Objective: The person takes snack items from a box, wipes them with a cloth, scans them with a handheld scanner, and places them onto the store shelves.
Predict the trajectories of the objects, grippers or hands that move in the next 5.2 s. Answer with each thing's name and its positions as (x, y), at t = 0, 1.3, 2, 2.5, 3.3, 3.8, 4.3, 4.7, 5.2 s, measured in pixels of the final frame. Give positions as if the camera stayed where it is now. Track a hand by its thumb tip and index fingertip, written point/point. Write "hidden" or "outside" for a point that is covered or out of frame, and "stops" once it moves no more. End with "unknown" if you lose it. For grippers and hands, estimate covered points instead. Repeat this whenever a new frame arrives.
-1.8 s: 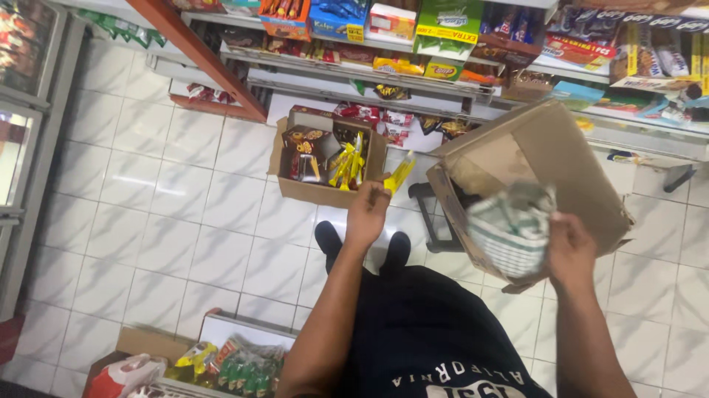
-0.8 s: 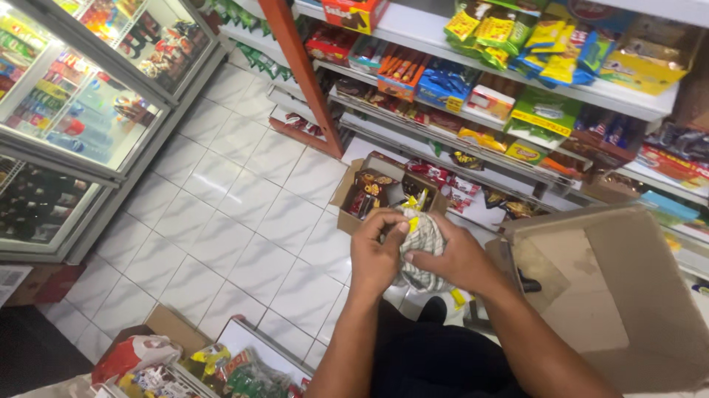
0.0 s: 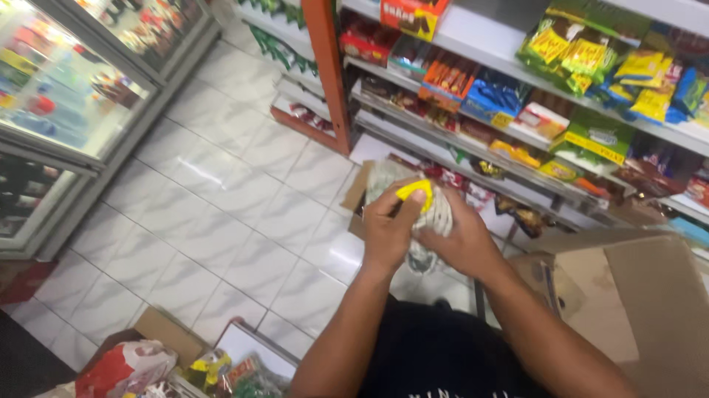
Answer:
long yellow snack stick packet: (420, 195) (555, 305) (577, 329) (608, 302) (653, 287) (669, 277) outside (592, 252) (549, 268)
white and green checked cloth: (421, 216) outside (567, 358) stops
black handheld barcode scanner: (555, 292) (555, 292) (560, 299) (553, 302) (599, 307) (690, 324) outside (625, 294) (573, 335)
left hand: (415, 196)/(420, 189) (584, 271)/(582, 278) (561, 280)/(564, 293) (589, 289)/(572, 280) (633, 283)/(611, 272) (654, 279)/(638, 264) (702, 291)/(691, 271) (576, 245)/(564, 241) (514, 255)/(513, 263)
right hand: (423, 239)/(427, 198) outside (552, 301)/(542, 305) (550, 285)/(541, 291) (584, 291)/(583, 298) (676, 353)/(679, 339) outside (623, 324)/(615, 313) (561, 334)/(555, 346)

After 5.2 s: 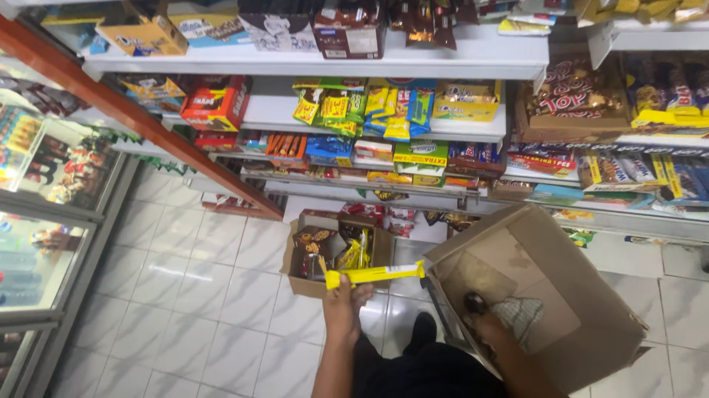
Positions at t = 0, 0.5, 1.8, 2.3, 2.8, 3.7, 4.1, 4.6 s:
long yellow snack stick packet: (376, 273) (387, 278) outside outside outside outside hidden hidden
black handheld barcode scanner: (476, 305) (459, 297) (446, 286) stops
left hand: (343, 275)/(354, 279) (355, 249)/(369, 246) outside (402, 13)/outside (397, 13)/outside (413, 0)/outside (377, 274)/(377, 275) (363, 310)/(368, 310)
right hand: (463, 309)/(468, 320) (462, 308)/(460, 299) (423, 25)/outside outside outside (413, 199)/(408, 182) (467, 325)/(470, 323) (426, 273)/(424, 277)

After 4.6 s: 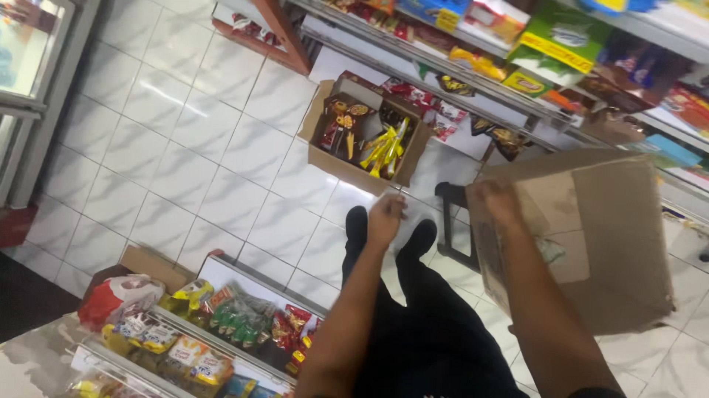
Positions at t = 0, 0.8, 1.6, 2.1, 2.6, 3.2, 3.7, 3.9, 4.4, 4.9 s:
long yellow snack stick packet: hidden (385, 116) (379, 174) (421, 201) (512, 214) (594, 234) (538, 214) (508, 213) (384, 205) (400, 223)
white and green checked cloth: (547, 250) (547, 250) (547, 250) (520, 236) (531, 234) (649, 289) (512, 241) (500, 248) (365, 196) (393, 206)
left hand: (398, 204)/(402, 205) (367, 182)/(373, 186) (391, 189)/(395, 203) (420, 232)/(410, 237) (497, 248)/(485, 247) (554, 272)/(553, 258) (506, 266)/(523, 243) (481, 254)/(494, 234) (376, 246)/(376, 242) (385, 258)/(387, 261)
right hand: (482, 184)/(475, 187) (376, 127)/(390, 123) (391, 197)/(396, 194) (540, 242)/(535, 238) (555, 249)/(550, 249) (602, 303)/(618, 295) (536, 273)/(548, 247) (502, 259)/(511, 244) (398, 222)/(394, 210) (431, 207)/(420, 203)

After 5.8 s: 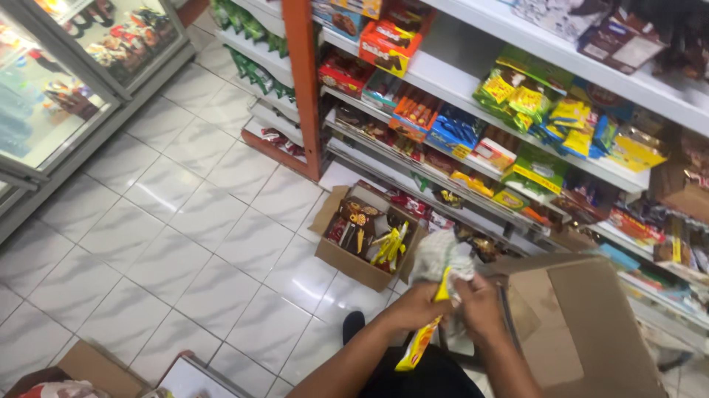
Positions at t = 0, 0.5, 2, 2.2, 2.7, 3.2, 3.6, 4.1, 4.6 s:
long yellow snack stick packet: (428, 323) (412, 256) (503, 289) (548, 305) (590, 285) outside outside outside outside
white and green checked cloth: (445, 268) (446, 259) (500, 347) (513, 371) (586, 393) (572, 357) stops
left hand: (454, 309)/(451, 310) (424, 250)/(426, 247) (506, 318)/(515, 307) (548, 333)/(556, 325) (606, 293)/(608, 307) outside outside outside outside
right hand: (462, 273)/(458, 272) (451, 263)/(448, 246) (547, 312)/(547, 301) (562, 335)/(545, 328) (699, 385)/(699, 386) outside outside outside outside

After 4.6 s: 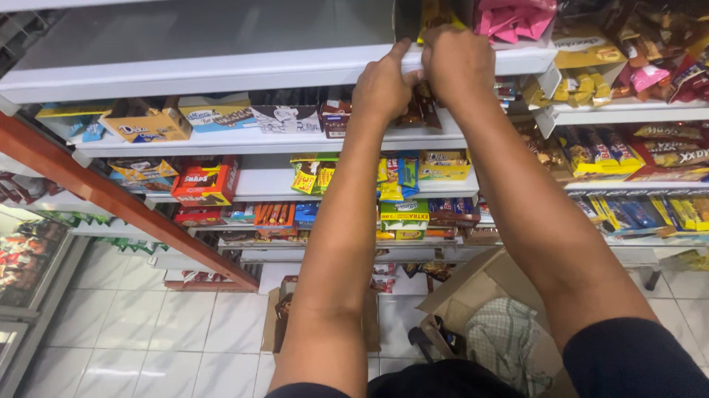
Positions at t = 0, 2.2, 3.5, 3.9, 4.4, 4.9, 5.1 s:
long yellow snack stick packet: hidden hidden hidden (368, 287) (368, 340) (444, 335) (476, 341)
white and green checked cloth: (504, 343) (504, 343) (504, 343) (504, 343) (504, 343) (525, 329) (509, 330)
left hand: (421, 75)/(405, 38) (418, 119)/(409, 96) (365, 371)/(368, 374) (371, 370)/(375, 373) (369, 356)/(376, 358) (447, 358)/(446, 350) (476, 364)/(474, 351)
right hand: (429, 49)/(427, 40) (443, 132)/(446, 111) (360, 297)/(367, 285) (370, 291)/(376, 290) (382, 377)/(384, 372) (526, 348)/(524, 347) (533, 356)/(532, 358)

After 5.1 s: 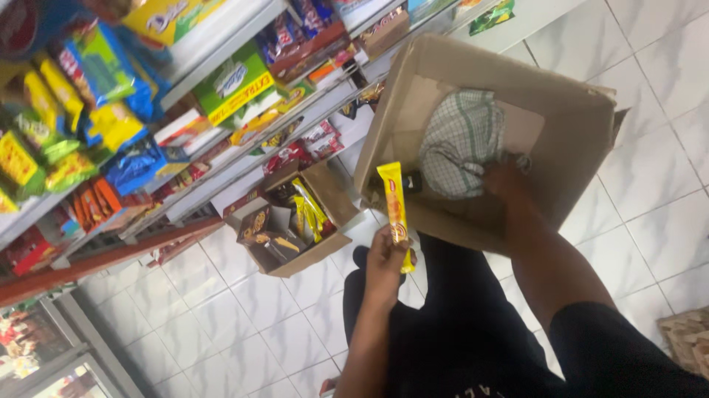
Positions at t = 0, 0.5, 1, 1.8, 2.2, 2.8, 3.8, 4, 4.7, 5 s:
long yellow snack stick packet: (397, 216) (400, 197) (334, 207) (280, 292) (296, 318) (269, 315) (258, 379) (251, 371) (237, 374) (214, 368)
white and green checked cloth: (461, 144) (446, 177) (400, 165) (301, 280) (311, 243) (305, 236) (289, 273) (298, 280) (309, 278) (301, 297)
left hand: (405, 242)/(400, 227) (418, 221)/(412, 219) (348, 235)/(338, 221) (303, 326)/(292, 317) (307, 334)/(299, 329) (283, 333)/(263, 307) (204, 343)/(214, 339) (192, 345)/(204, 341) (223, 373)/(220, 361) (192, 367)/(199, 354)
right hand: (488, 163)/(488, 164) (477, 184)/(475, 184) (397, 237)/(381, 228) (283, 316)/(286, 301) (266, 299)/(277, 291) (273, 311)/(276, 290) (235, 342)/(232, 320) (256, 349)/(252, 328) (266, 344)/(257, 331) (268, 365)/(261, 356)

